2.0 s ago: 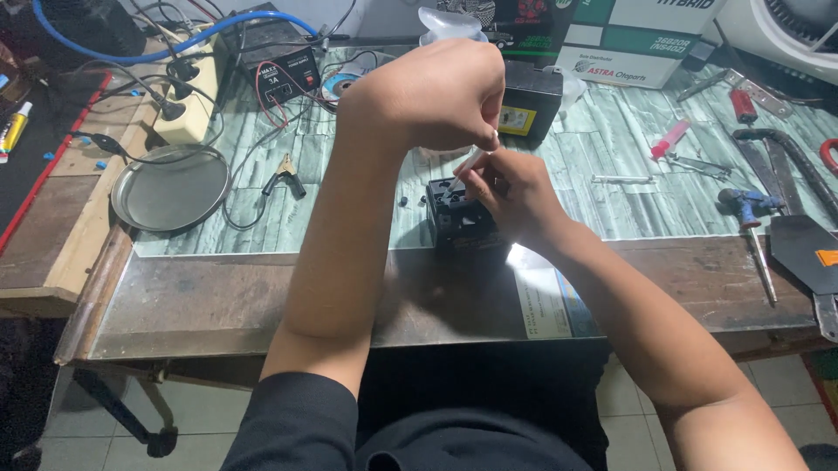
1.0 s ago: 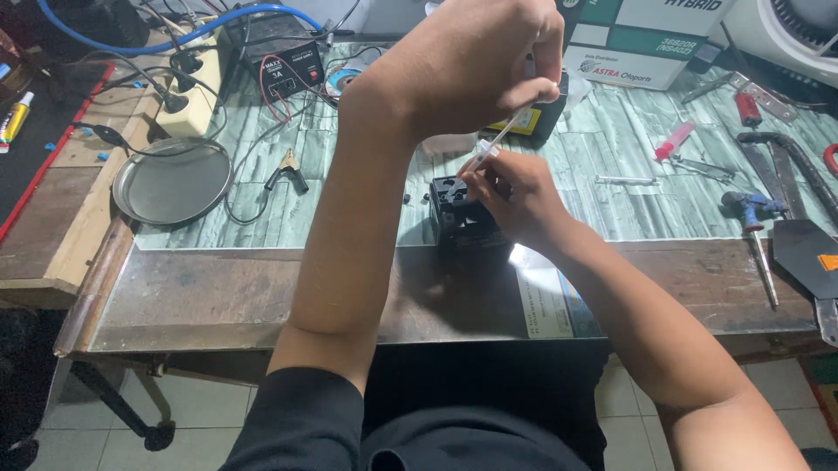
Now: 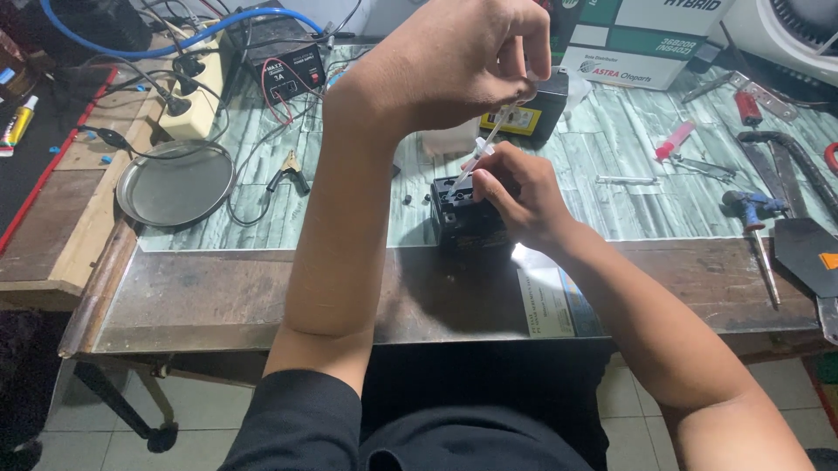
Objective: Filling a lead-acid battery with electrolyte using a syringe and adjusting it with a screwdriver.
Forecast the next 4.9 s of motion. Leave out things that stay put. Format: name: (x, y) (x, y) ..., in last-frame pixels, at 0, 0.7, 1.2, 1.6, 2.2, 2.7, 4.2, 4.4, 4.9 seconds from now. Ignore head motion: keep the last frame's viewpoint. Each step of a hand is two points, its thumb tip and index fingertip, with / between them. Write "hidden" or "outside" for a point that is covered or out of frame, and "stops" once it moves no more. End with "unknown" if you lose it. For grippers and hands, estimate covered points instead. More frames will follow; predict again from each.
small clear plastic syringe: (482, 149) (483, 153) (477, 162) (472, 163) (474, 161) (478, 157) (488, 154) stops
left hand: (528, 74)/(538, 78) (518, 124)/(524, 120) (491, 140)/(499, 139) (479, 154)/(486, 138) (476, 134)/(479, 138) (486, 119)/(485, 129) (536, 88)/(521, 96) (536, 85)/(524, 93) (543, 140)/(528, 74)

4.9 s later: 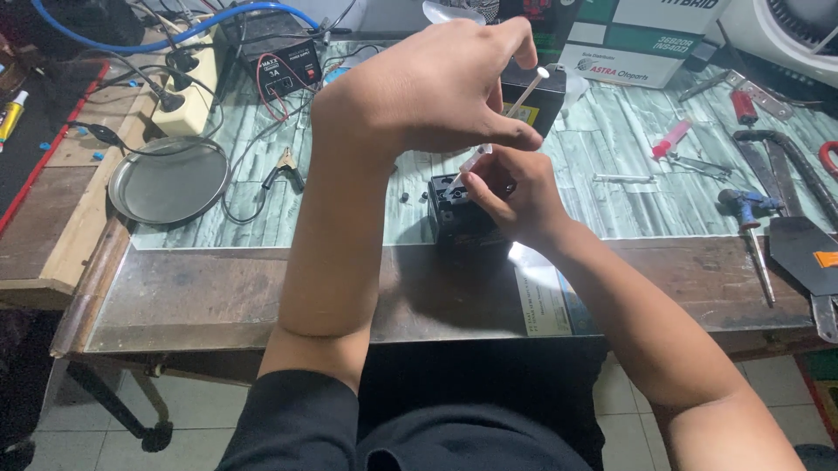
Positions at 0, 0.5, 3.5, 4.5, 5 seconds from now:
small clear plastic syringe: (486, 149) (490, 147) (446, 22) (447, 15) hidden
left hand: (543, 139)/(528, 72) (574, 67)/(516, 121) outside outside unknown
right hand: (465, 174)/(471, 178) (501, 155)/(498, 159) (553, 124)/(525, 138) (556, 120)/(518, 135) (544, 131)/(513, 144)

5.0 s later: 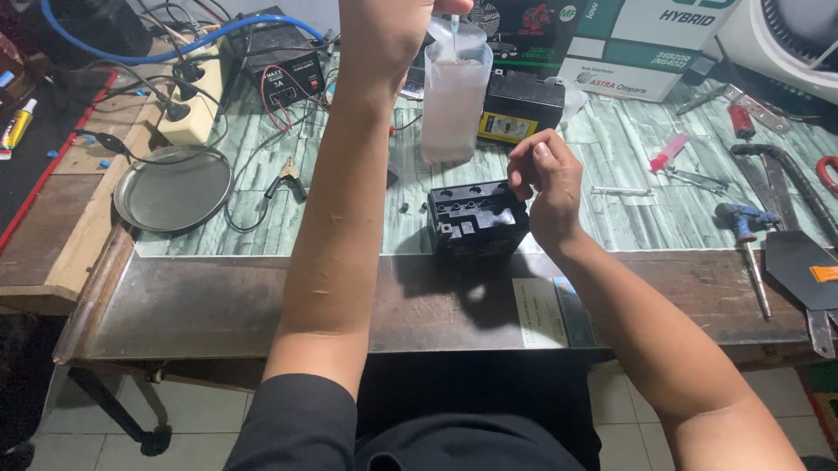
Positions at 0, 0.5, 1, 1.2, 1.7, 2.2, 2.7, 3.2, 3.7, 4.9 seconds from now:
small clear plastic syringe: hidden hidden hidden (444, 24) (483, 32) (536, 41) (558, 72) (581, 71) (594, 83) (472, 146)
right hand: (541, 147)/(511, 158) (538, 149)/(512, 161) (535, 148)/(514, 163) (536, 148)/(513, 162) (525, 143)/(529, 143) (517, 92)/(542, 109) (551, 127)/(568, 133) (569, 129)/(595, 136) (583, 126)/(613, 135) (476, 171)/(483, 169)

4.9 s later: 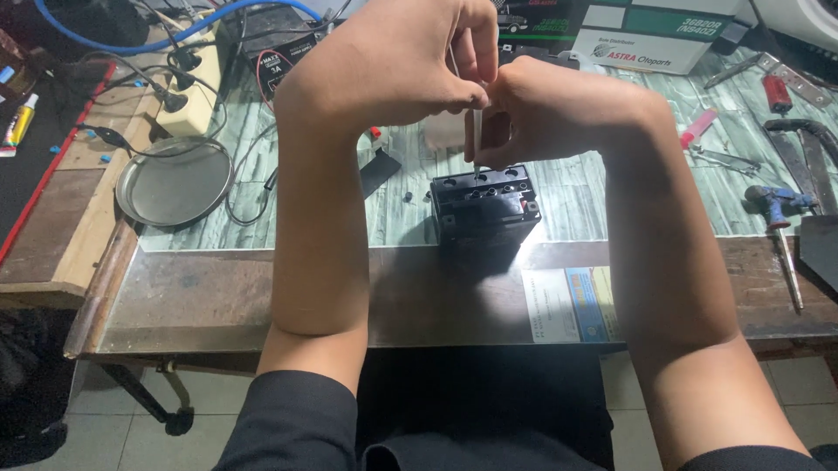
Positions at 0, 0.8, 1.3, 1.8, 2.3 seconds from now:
small clear plastic syringe: (477, 131) (475, 148) (482, 152) (484, 142) (487, 138)
left hand: (485, 101)/(483, 87) (461, 122)/(483, 128) (487, 143)/(531, 36) (502, 105)/(489, 84) (526, 88)/(498, 59)
right hand: (482, 157)/(490, 155) (490, 149)/(488, 144) (510, 157)/(499, 151) (489, 159)/(492, 158) (488, 158)/(502, 160)

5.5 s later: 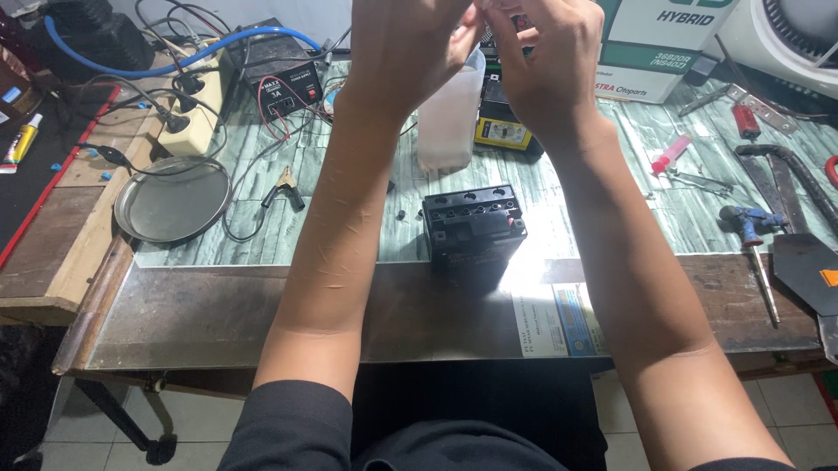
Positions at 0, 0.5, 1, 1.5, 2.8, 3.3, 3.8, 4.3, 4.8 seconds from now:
small clear plastic syringe: hidden hidden (500, 89) (466, 150) (452, 166) stops
right hand: (491, 2)/outside outside/(493, 1) (504, 83)/(523, 51) (471, 160)/(470, 138) (455, 153)/(463, 155) (446, 146)/(493, 142) (449, 158)/(495, 156) (457, 153)/(499, 149) (454, 154)/(498, 147)

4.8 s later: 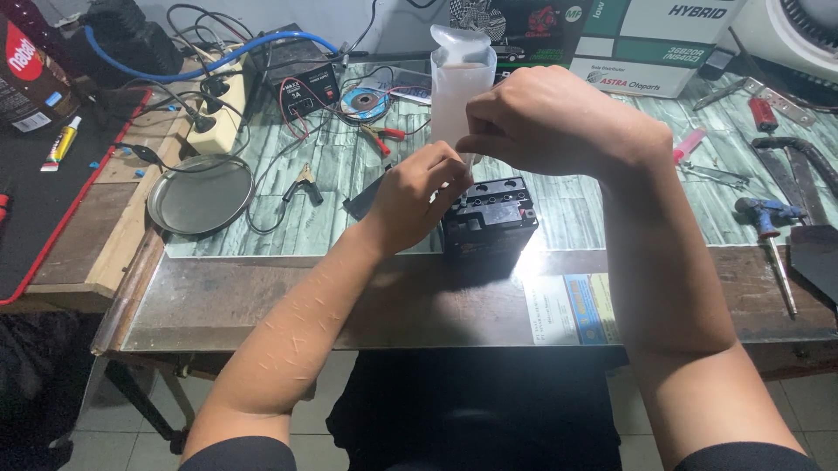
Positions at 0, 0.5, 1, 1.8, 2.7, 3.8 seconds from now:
small clear plastic syringe: (469, 165) (469, 160) (465, 157) (468, 153) stops
left hand: (467, 176)/(460, 177) (465, 176)/(456, 182) (459, 177)/(457, 183) (466, 175)/(454, 185) (456, 174)/(463, 182) (478, 250)/(481, 184)
right hand: (467, 148)/(510, 141) (466, 141)/(505, 133) (455, 126)/(499, 120) (455, 92)/(501, 93) (479, 100)/(503, 94) (501, 182)/(532, 151)

